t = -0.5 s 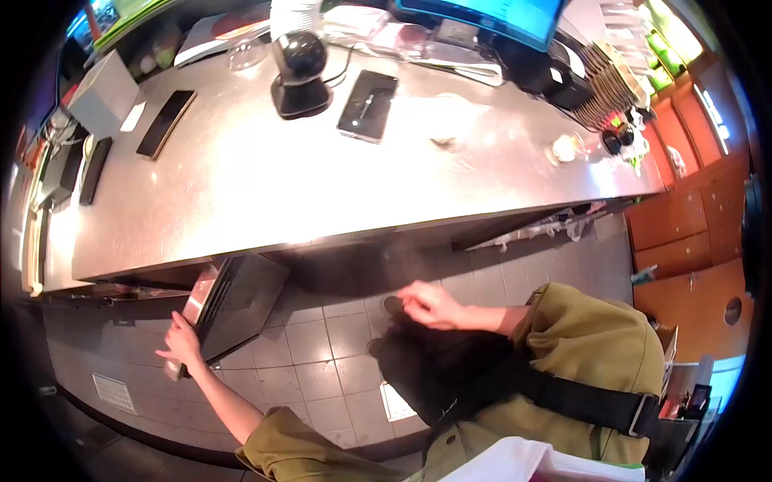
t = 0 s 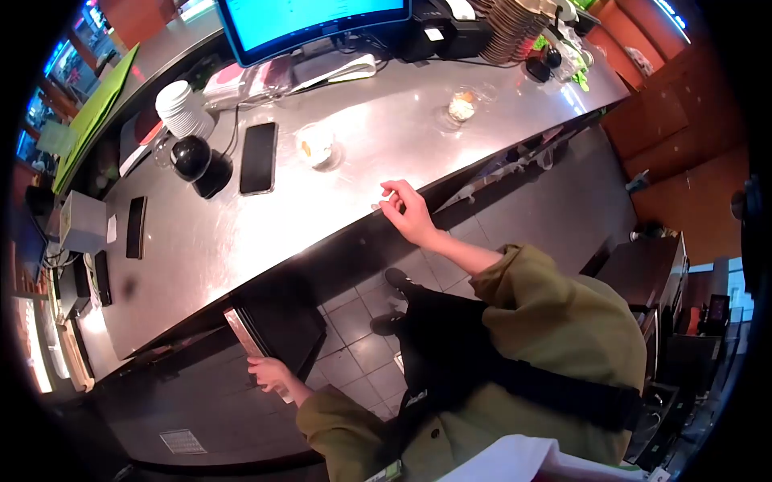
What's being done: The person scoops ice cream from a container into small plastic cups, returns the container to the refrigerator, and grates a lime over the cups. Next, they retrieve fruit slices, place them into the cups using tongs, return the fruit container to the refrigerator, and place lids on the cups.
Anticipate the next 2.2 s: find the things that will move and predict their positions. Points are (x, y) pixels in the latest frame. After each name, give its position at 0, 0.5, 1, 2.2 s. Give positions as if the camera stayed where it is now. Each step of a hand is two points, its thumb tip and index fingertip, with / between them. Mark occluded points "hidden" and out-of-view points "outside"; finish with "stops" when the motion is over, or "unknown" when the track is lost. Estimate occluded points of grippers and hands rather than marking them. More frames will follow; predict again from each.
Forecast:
stainless steel refrigerator door: (275, 343) (278, 335) (308, 309) (353, 246)
clear plastic cup lid: (486, 93) (486, 86) (484, 88) (458, 106)
left hand: (249, 360)/(253, 369) (288, 364)/(280, 371) (372, 316)/(349, 314) (449, 96)/(443, 100)
right hand: (388, 204)/(389, 189) (486, 93)/(489, 77) (485, 90)/(482, 68) (460, 110)/(451, 86)

